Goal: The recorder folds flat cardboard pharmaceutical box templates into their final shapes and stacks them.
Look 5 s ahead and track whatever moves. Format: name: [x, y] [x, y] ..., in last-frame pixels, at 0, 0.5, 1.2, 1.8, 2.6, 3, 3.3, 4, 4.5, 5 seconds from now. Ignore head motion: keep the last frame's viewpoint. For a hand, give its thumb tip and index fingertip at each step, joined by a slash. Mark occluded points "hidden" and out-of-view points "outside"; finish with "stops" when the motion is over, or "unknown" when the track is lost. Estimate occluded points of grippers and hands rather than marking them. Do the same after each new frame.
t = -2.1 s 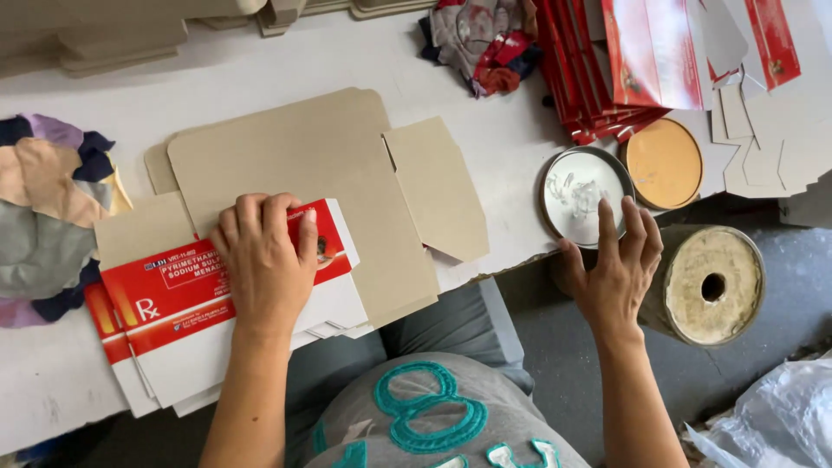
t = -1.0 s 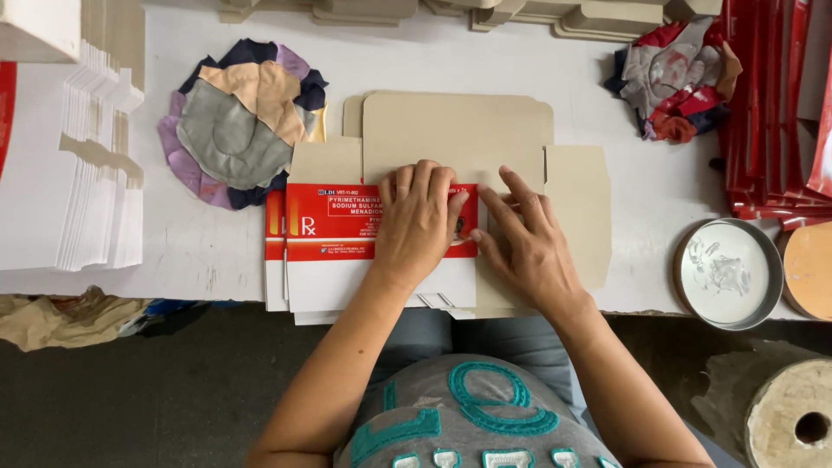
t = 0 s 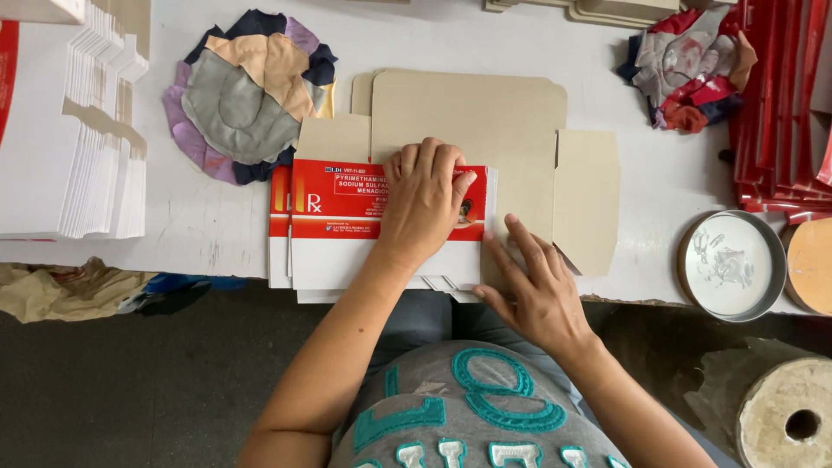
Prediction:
stack of red and white flat cartons: [447, 190] [447, 190] [447, 190] [447, 190] [433, 191] [435, 195] [432, 197] stops
right hand: [475, 288]/[489, 235] [476, 293]/[489, 239] [507, 273]/[527, 223] [473, 303]/[491, 240] [501, 213]/[516, 162] [498, 213]/[514, 160] [497, 213]/[512, 160] [494, 213]/[509, 159] [488, 218]/[505, 163] [496, 213]/[499, 164]

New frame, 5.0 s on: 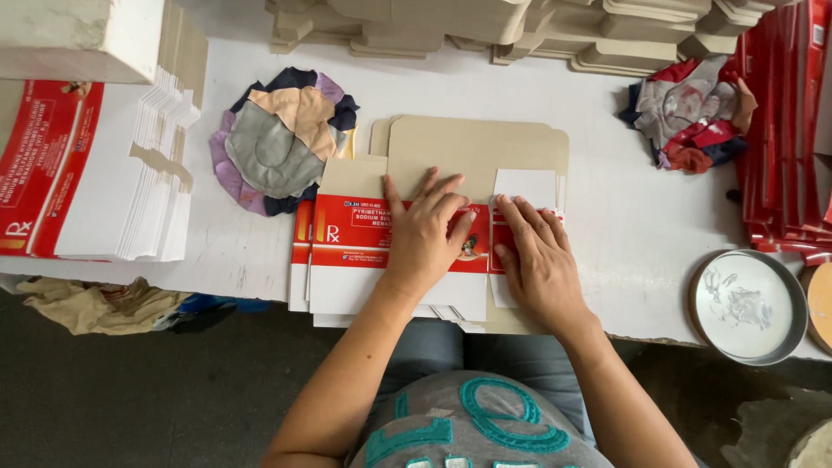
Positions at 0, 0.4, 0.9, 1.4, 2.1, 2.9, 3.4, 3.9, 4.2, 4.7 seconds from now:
round gray, peach and purple patchwork cloth: [283, 140] [283, 140] [283, 140] [280, 138] [429, 265] [432, 298] [271, 155] [257, 163] stops
left hand: [470, 215]/[463, 206] [470, 216]/[464, 207] [473, 216]/[467, 206] [369, 148]/[360, 124] [484, 263]/[485, 209] [485, 295]/[482, 242] [312, 216]/[325, 167] [377, 198]/[373, 164] [373, 194]/[370, 160] [357, 207]/[328, 158]
right hand: [503, 243]/[505, 198] [467, 284]/[506, 199] [462, 295]/[506, 197] [494, 245]/[501, 194] [511, 248]/[508, 199] [511, 243]/[508, 193] [478, 263]/[509, 198] [462, 288]/[514, 195] [462, 285]/[513, 195] [517, 245]/[566, 195]

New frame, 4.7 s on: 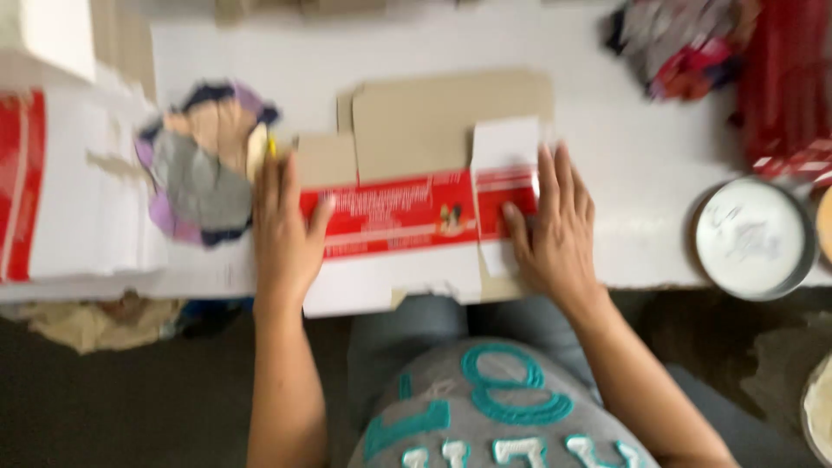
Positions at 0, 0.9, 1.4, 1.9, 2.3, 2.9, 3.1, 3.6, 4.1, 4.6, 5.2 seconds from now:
stack of red and white flat cartons: [422, 202] [447, 152] [481, 207] [434, 171] [426, 187] [429, 190] [428, 188] [424, 181] [424, 181] hidden hidden
red and white flat carton template: hidden outside outside hidden hidden hidden hidden hidden outside [437, 177] [436, 177]
left hand: [329, 197]/[289, 149] [291, 199]/[242, 137] [326, 254]/[319, 215] [324, 188]/[296, 163] [350, 186]/[350, 170] [375, 193]/[359, 178] [377, 195]/[360, 178] [372, 188]/[359, 162] [346, 168]/[329, 124] [337, 172]/[327, 151] [368, 191]/[345, 167]
right hand: [500, 213]/[544, 153] [579, 228]/[675, 135] [575, 221]/[620, 157] [532, 180]/[616, 99] [510, 196]/[526, 136] [463, 245]/[507, 150] [462, 237]/[497, 153] [493, 105]/outside outside [502, 239]/[487, 189] [454, 251]/[490, 141]

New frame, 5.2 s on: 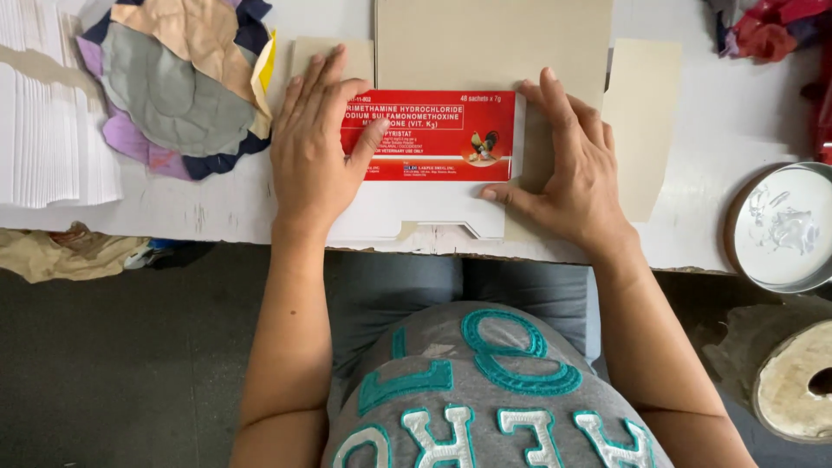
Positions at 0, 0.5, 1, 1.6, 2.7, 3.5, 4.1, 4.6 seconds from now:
red and white flat carton template: [474, 114] [474, 115] [476, 120] [463, 130] stops
left hand: [384, 121]/[357, 86] [400, 134]/[361, 89] [404, 141]/[369, 96] [487, 109]/[483, 83] [502, 116]/[491, 95] [499, 116]/[491, 103] [497, 129]/[492, 105] [490, 112]/[483, 105]
right hand: [478, 204]/[551, 75] [473, 220]/[550, 77] [474, 233]/[549, 87] [618, 212]/[709, 170] [735, 238]/[788, 212] [495, 169]/[515, 106] [539, 252]/[570, 200] [720, 258]/[777, 229]

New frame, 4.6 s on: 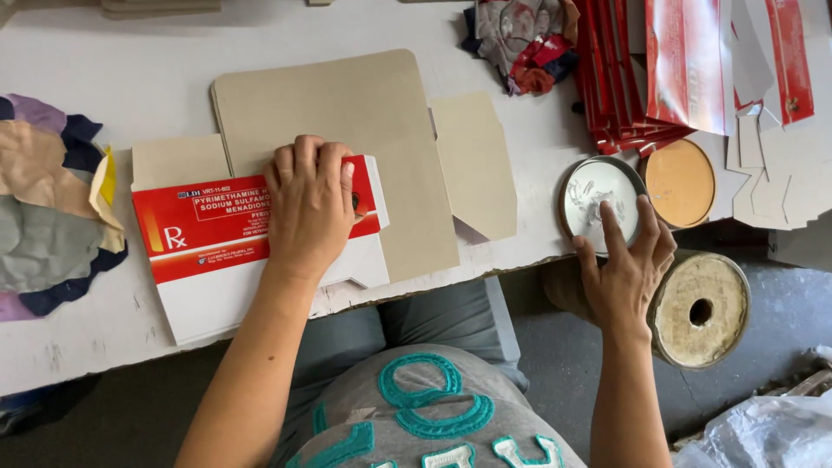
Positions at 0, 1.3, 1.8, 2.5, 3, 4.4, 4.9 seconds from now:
red and white flat carton template: [325, 192] [325, 192] [325, 192] [325, 192] [307, 192] stops
left hand: [353, 166]/[346, 161] [355, 166]/[346, 155] [355, 167]/[344, 155] [351, 164]/[344, 152] [353, 166]/[351, 154] [400, 202]/[371, 143] [397, 223]/[377, 168]
right hand: [577, 241]/[606, 208] [389, 181]/[366, 157] [415, 243]/[382, 219] [458, 210]/[451, 172] [401, 185]/[400, 138] [405, 192]/[400, 135] [403, 188]/[399, 126]

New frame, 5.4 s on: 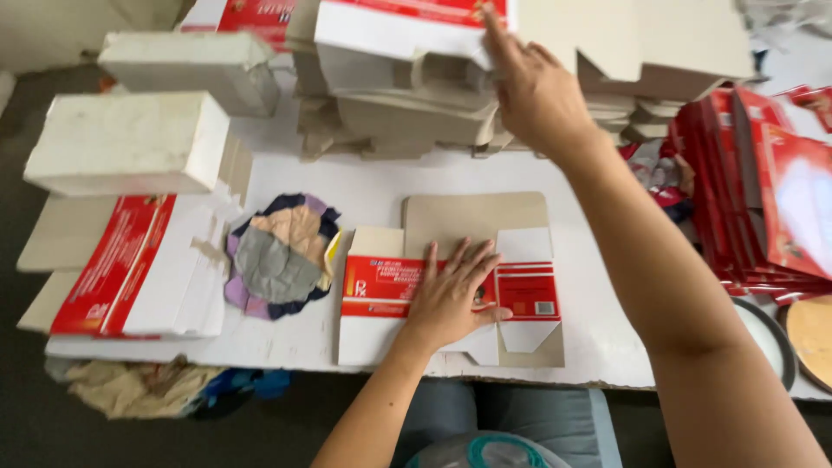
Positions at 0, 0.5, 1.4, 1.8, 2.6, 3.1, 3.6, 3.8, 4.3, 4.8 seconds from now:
red and white flat carton template: [474, 20] [492, 261] [488, 273] [478, 295] [481, 289] [484, 288] [476, 290] stops
left hand: [512, 319]/[496, 253] [507, 313]/[486, 268] [350, 249]/[355, 229] [406, 291]/[398, 279] [410, 287]/[393, 257] [428, 287]/[405, 249] [480, 277]/[470, 271] [480, 277]/[470, 271] [492, 279]/[475, 270] [496, 281]/[478, 270]
right hand: [507, 81]/[498, 7] [525, 332]/[517, 286] [490, 310]/[509, 237] [485, 329]/[511, 252] [484, 342]/[505, 254] [483, 339]/[505, 258] [668, 361]/[725, 330] [717, 391]/[765, 358] [717, 379]/[755, 350] [536, 308]/[517, 279]

